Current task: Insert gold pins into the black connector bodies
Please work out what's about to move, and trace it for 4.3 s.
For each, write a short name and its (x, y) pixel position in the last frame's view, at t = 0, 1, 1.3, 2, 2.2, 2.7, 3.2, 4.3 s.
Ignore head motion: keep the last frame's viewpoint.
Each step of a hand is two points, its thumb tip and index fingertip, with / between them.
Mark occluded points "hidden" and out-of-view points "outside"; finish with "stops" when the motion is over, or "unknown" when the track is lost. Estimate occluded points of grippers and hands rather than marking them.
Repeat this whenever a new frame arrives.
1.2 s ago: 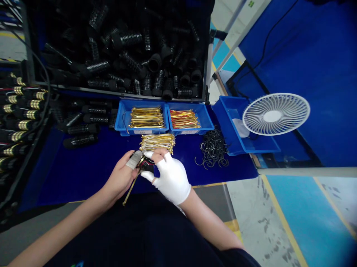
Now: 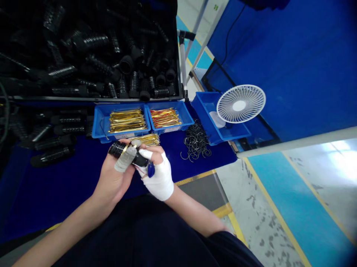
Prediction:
black ribbed connector body: (129, 156) (147, 161) (156, 162) (159, 167) (162, 171) (156, 166) (154, 160) (158, 170)
thin black ring clip: hidden (184, 165) (175, 162) (164, 159) hidden hidden hidden hidden
thin black ring clip: hidden hidden hidden hidden hidden hidden (201, 146) (162, 164)
left hand: (135, 151)/(130, 143) (152, 151)/(156, 151) (168, 169)/(162, 150) (163, 169)/(166, 151) (164, 169)/(162, 147) (156, 153)/(168, 154) (155, 154)/(160, 154) (155, 161)/(160, 154)
right hand: (135, 167)/(137, 158) (190, 170)/(182, 161) (184, 167)/(182, 162) (160, 170)/(164, 152) (154, 185)/(156, 162) (197, 153)/(197, 149) (203, 145)/(202, 144) (151, 187)/(151, 164)

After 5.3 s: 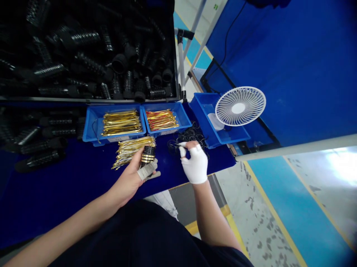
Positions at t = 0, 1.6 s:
black ribbed connector body: (147, 159) (137, 180)
thin black ring clip: (175, 145) (142, 165)
left hand: (157, 166)/(149, 146) (136, 159)/(156, 167)
right hand: (183, 149)/(180, 146) (135, 183)/(136, 171)

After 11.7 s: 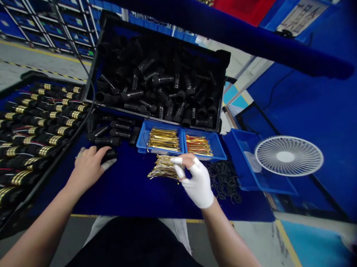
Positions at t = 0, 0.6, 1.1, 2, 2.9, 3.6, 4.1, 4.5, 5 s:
black ribbed connector body: (107, 154) (141, 176) (145, 175) (154, 180) hidden (158, 185) (168, 188) (168, 187) (172, 187)
gold pin with white wire: hidden hidden (164, 158) (168, 179) (159, 178) (176, 182) (186, 184) (185, 184) (186, 189)
left hand: (113, 159)/(112, 149) (144, 167)/(147, 166) (145, 163)/(151, 165) (153, 163)/(162, 167) unknown
right hand: (179, 166)/(172, 161) (172, 165)/(166, 156) (170, 162)/(167, 155) (170, 177)/(167, 175) (161, 178)/(165, 182) (192, 184)/(193, 176) (177, 184)/(179, 186) (177, 183)/(180, 187) (179, 181)/(182, 186)

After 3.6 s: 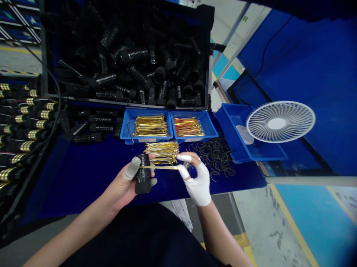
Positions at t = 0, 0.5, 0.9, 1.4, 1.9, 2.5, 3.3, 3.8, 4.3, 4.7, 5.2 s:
black ribbed connector body: (143, 174) (152, 176) (153, 175) (158, 173) (159, 184) (151, 177) (136, 183) (113, 166) (128, 169) (127, 168) (141, 195)
gold pin with white wire: (162, 168) (172, 168) (171, 168) (173, 173) (134, 208) (131, 208) (145, 165) (124, 155) (134, 158) (142, 159) (154, 162)
gold pin with black wire: hidden hidden hidden hidden hidden hidden (129, 132) (132, 145) (135, 163) (144, 162) (166, 179)
left hand: (140, 158)/(151, 158) (153, 169)/(152, 160) (150, 165)/(153, 159) (156, 165)/(163, 158) (161, 177)/(162, 175) (155, 173)/(155, 173) (128, 161)/(138, 164) (107, 152)/(119, 150) (116, 155)/(137, 154) (145, 171)/(137, 160) (144, 174)/(154, 180)
right hand: (179, 166)/(179, 158) (162, 170)/(164, 172) (161, 169)/(166, 172) (164, 166)/(168, 171) (166, 170)/(168, 175) (204, 171)/(186, 188) (138, 138)/(128, 137) (168, 92)/(164, 99) (139, 170)/(142, 172) (145, 169)/(145, 170) (145, 186)/(146, 183)

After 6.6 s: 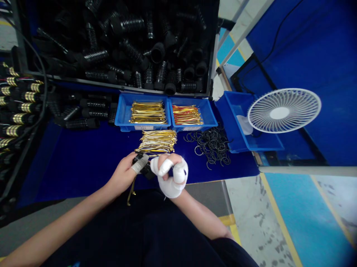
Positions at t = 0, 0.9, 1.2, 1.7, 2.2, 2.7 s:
black ribbed connector body: (144, 165) (123, 162) (123, 150) (129, 152) (132, 155) (138, 160)
gold pin with black wire: (132, 191) (126, 142) (130, 139) hidden hidden hidden
gold pin with red wire: hidden (179, 104) (216, 97) (147, 151) (151, 140) (164, 157)
left hand: (147, 161)/(149, 162) (118, 139)/(132, 148) (117, 136)/(130, 135) (139, 152)/(139, 144) (130, 146)/(139, 142) (143, 161)/(138, 147)
right hand: (175, 163)/(161, 174) (181, 103)/(180, 102) (222, 98)/(220, 102) (141, 160)/(147, 162) unknown

